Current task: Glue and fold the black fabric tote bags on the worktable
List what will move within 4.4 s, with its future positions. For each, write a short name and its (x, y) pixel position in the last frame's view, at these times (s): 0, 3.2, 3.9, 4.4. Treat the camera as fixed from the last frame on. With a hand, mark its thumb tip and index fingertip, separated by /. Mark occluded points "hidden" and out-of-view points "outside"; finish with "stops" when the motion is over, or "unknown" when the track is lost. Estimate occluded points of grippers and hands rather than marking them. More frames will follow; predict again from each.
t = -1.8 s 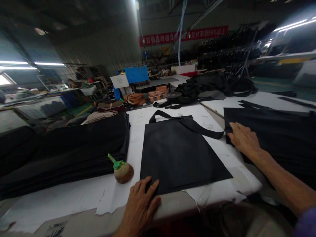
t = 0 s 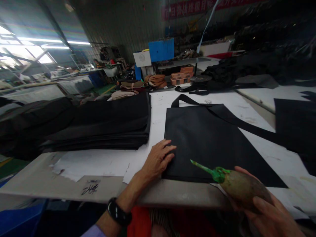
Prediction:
glue squeeze bottle with green nozzle: (241, 186) hidden outside outside
left hand: (174, 158)/(178, 150) (213, 193)/(220, 182) (223, 191)/(232, 178) (222, 191)/(234, 179)

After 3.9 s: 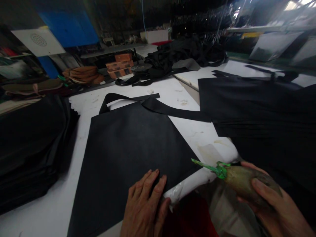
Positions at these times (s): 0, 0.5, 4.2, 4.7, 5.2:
black fabric tote bag with straps: (129, 153) (129, 153) (140, 155) stops
glue squeeze bottle with green nozzle: (246, 182) (242, 186) (44, 200) stops
left hand: (162, 197)/(167, 178) (161, 197)/(169, 178) (125, 204)/(136, 186) (163, 171)/(166, 158) (162, 188)/(160, 168)
right hand: (250, 178)/(243, 166) (244, 189)/(246, 169) (177, 143)/(176, 144) (176, 139)/(177, 138) (175, 140)/(176, 139)

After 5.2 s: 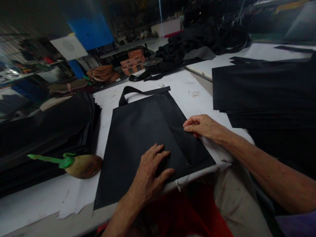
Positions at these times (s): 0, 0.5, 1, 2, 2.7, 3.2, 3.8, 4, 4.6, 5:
left hand: (171, 170)/(169, 154) (172, 176)/(174, 161) (168, 171)/(174, 161) (168, 176)/(175, 165) (171, 139)/(161, 127) (175, 141)/(164, 127) (177, 151)/(167, 134) (175, 152)/(170, 137) (173, 168)/(186, 159) (172, 167)/(185, 160)
right hand: (184, 129)/(185, 127) (185, 126)/(185, 126) (187, 124)/(188, 121) (187, 125)/(188, 121) (181, 132)/(180, 128) (182, 132)/(181, 129) (186, 141)/(184, 140) (186, 141)/(185, 141) (185, 141)/(182, 140) (186, 143)/(182, 139)

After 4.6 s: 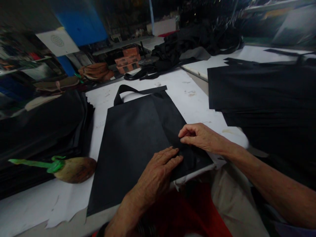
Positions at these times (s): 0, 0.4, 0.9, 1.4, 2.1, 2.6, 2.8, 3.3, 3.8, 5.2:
left hand: (171, 169)/(183, 159) (169, 167)/(182, 159) (170, 169)/(184, 160) (166, 168)/(183, 161) (163, 166)/(178, 164) (170, 179)/(186, 169) (169, 178)/(185, 168) (169, 178)/(185, 167) (170, 179)/(183, 168) (169, 178)/(184, 169)
right hand: (182, 141)/(180, 139) (183, 143)/(180, 138) (201, 135)/(192, 135) (206, 160)/(192, 161) (208, 160)/(193, 163) (215, 152)/(200, 153) (221, 154)/(207, 147) (211, 158)/(204, 146) (222, 164)/(212, 161) (228, 161)/(217, 161)

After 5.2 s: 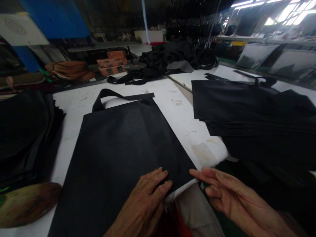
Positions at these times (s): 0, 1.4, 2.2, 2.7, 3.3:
left hand: (157, 198)/(173, 186) (157, 199)/(173, 185) (156, 198)/(173, 184) (159, 198)/(174, 183) (149, 195)/(163, 186)
right hand: (215, 174)/(206, 174) (203, 172)/(194, 173) (174, 161)/(172, 148) (184, 152)/(176, 148) (194, 185)/(179, 185)

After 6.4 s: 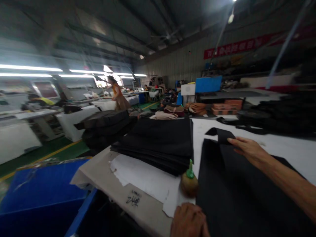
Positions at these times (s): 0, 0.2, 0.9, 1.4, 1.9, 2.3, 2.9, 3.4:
black fabric tote bag with straps: (247, 188) (270, 221) (272, 218) (266, 210) (268, 212) stops
right hand: (228, 138)/(228, 143) (238, 157)/(238, 159) (246, 226)/(234, 220) outside/(227, 228) outside/(226, 227) outside/(226, 226) outside/(228, 227) outside/(227, 227)

